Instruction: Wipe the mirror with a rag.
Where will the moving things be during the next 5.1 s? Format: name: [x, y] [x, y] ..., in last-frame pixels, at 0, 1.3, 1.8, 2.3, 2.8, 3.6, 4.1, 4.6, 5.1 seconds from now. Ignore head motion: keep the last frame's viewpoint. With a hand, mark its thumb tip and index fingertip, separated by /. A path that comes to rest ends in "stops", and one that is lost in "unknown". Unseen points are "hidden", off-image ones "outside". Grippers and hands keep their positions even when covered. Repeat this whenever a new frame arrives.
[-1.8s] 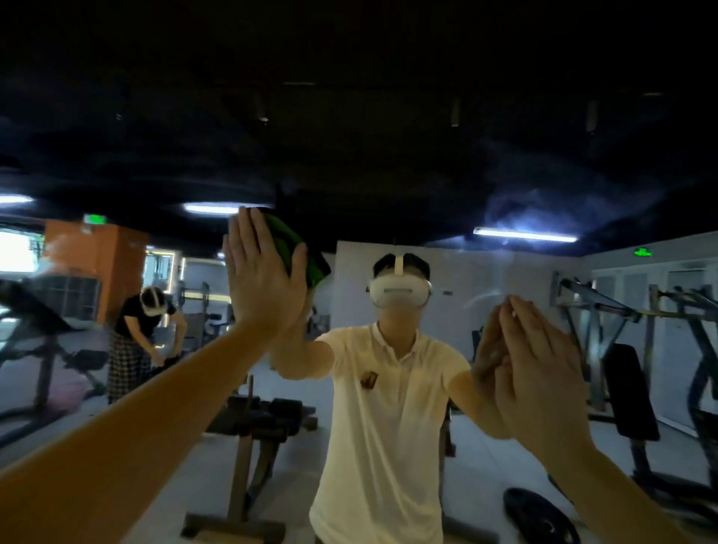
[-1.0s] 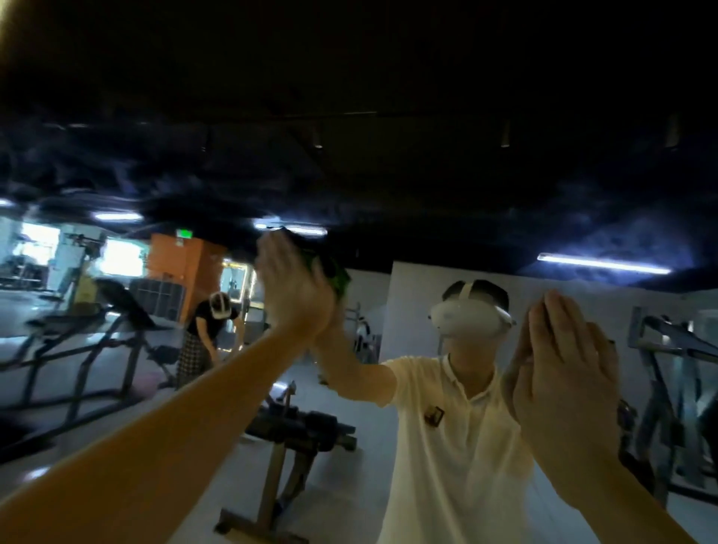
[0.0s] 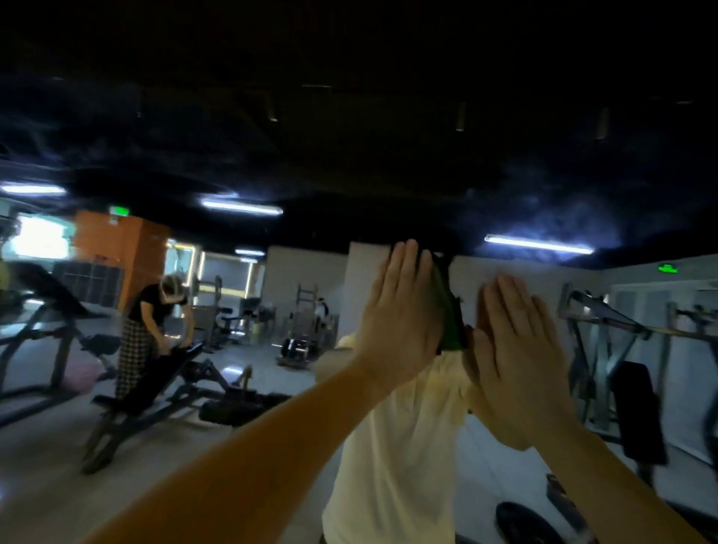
green and black rag: [440, 305] [591, 376] [485, 462] [610, 535] [490, 495] outside outside [584, 446] [431, 375]
left hand: [436, 304]/[418, 252] [595, 382]/[578, 320] [494, 469]/[472, 404] outside/[600, 490] [500, 504]/[459, 449] outside/[581, 538] outside/[573, 509] [590, 451]/[547, 403] [438, 372]/[377, 353]
right hand: [481, 328]/[497, 286] [641, 398]/[650, 345] [656, 404]/[652, 348] [673, 539]/[663, 464] outside/[678, 531] outside outside/[656, 517] outside/[646, 485] [653, 517]/[639, 456]

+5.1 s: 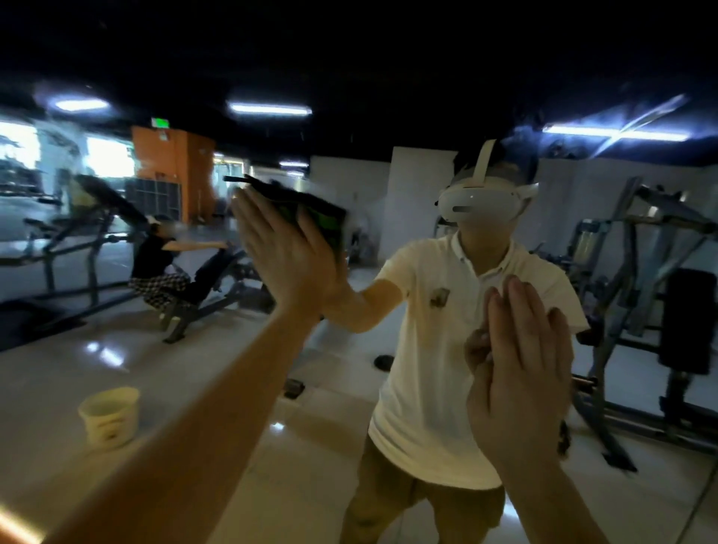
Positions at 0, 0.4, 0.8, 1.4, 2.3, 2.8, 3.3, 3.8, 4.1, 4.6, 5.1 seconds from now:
green and black rag: [303, 215] [279, 195] [455, 272] [348, 168] [452, 173] [439, 220] [484, 288] [543, 414] [554, 490] [643, 357] [693, 110]
left hand: [297, 207]/[247, 193] [273, 184]/[239, 159] [454, 278]/[463, 204] [350, 179]/[327, 106] [460, 182]/[428, 109] [448, 221]/[408, 166] [489, 297]/[463, 236] [527, 409]/[552, 354] [539, 503]/[579, 444] [644, 373]/[645, 291] outside/[622, 33]
right hand: [494, 345]/[503, 292] [456, 281]/[466, 229] [487, 265]/[494, 212] [452, 215]/[459, 170] [518, 241]/[505, 202] [576, 352]/[595, 285] [622, 421]/[613, 350] [641, 451]/[624, 380] [665, 427]/[639, 360] outside outside

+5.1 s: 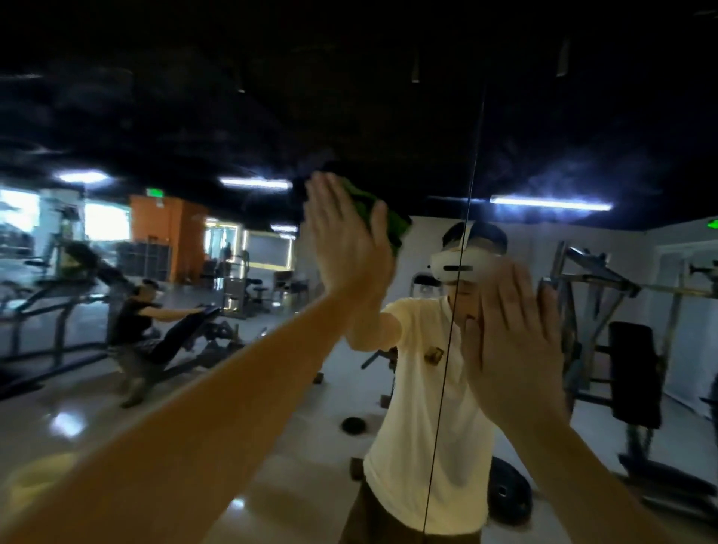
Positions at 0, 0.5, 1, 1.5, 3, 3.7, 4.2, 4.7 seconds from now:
green and black rag: [370, 218] [401, 247] [409, 239] [243, 200] [352, 181] [482, 173] [430, 388] [443, 403]
left hand: [372, 199]/[323, 176] [412, 261]/[388, 209] [422, 244]/[389, 192] [229, 188]/[195, 184] [359, 180]/[330, 137] [488, 169]/[454, 118] [438, 404]/[432, 340] [460, 432]/[436, 361]
right hand: [477, 316]/[499, 272] [476, 320]/[497, 272] [481, 318]/[496, 274] [433, 273]/[438, 242] [520, 261]/[551, 223] [538, 282]/[555, 237] [506, 382]/[509, 331] [495, 423]/[500, 373]

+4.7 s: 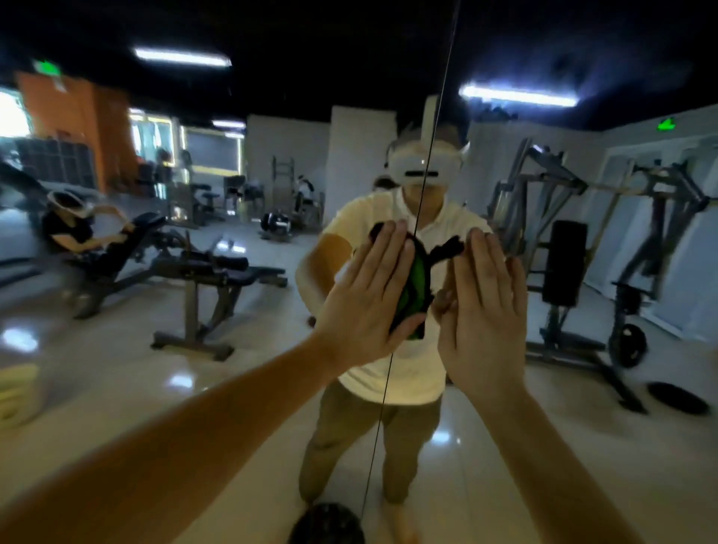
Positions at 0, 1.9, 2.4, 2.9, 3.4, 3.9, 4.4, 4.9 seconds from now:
green and black rag: [408, 280] hidden hidden [557, 243] [573, 374] [699, 344] [562, 126] [569, 121]

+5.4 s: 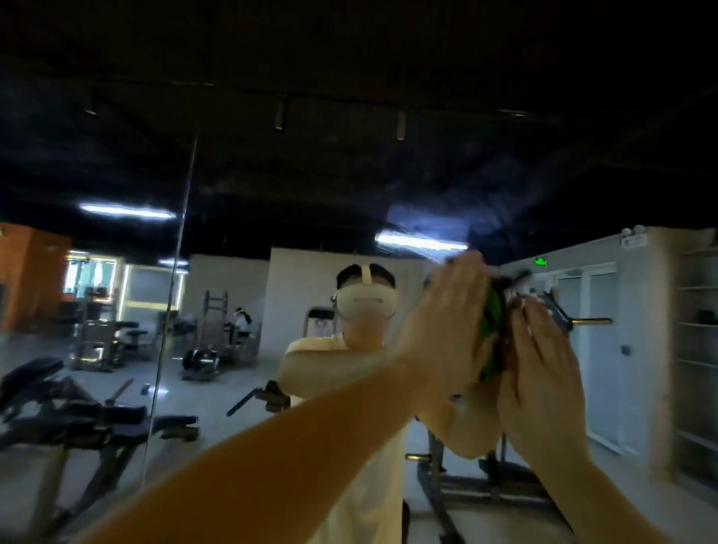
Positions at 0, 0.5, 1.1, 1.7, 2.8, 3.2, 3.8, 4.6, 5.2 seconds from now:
green and black rag: [485, 323] [232, 303] [575, 336] [496, 376] [558, 475] [306, 444] outside outside outside
left hand: [491, 330]/[480, 265] [241, 290]/[205, 242] [585, 351]/[568, 287] [508, 382]/[476, 321] [566, 495]/[556, 422] [316, 444]/[272, 393] outside/[620, 488] outside outside
right hand: [509, 349]/[521, 315] [449, 349]/[468, 309] [609, 382]/[618, 345] [597, 406]/[617, 347] [606, 511]/[595, 439] [546, 512]/[564, 443] outside/[644, 475] outside outside

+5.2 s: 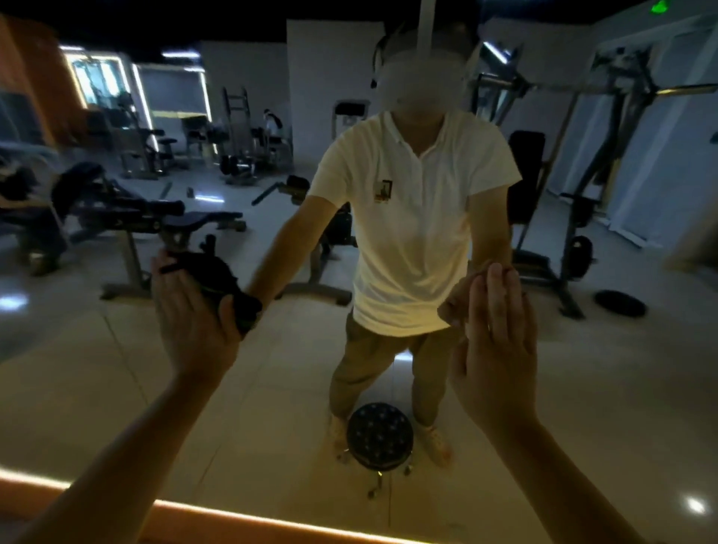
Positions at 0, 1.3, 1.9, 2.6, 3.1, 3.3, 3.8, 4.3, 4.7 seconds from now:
green and black rag: [213, 287] [506, 290] [603, 271] [661, 185] outside outside outside outside outside
left hand: [218, 289]/[168, 265] [519, 293]/[475, 248] [602, 280]/[622, 210] [674, 202]/[694, 114] outside outside outside outside outside
right hand: [471, 330]/[487, 278] [700, 345]/outside outside outside outside outside outside outside outside

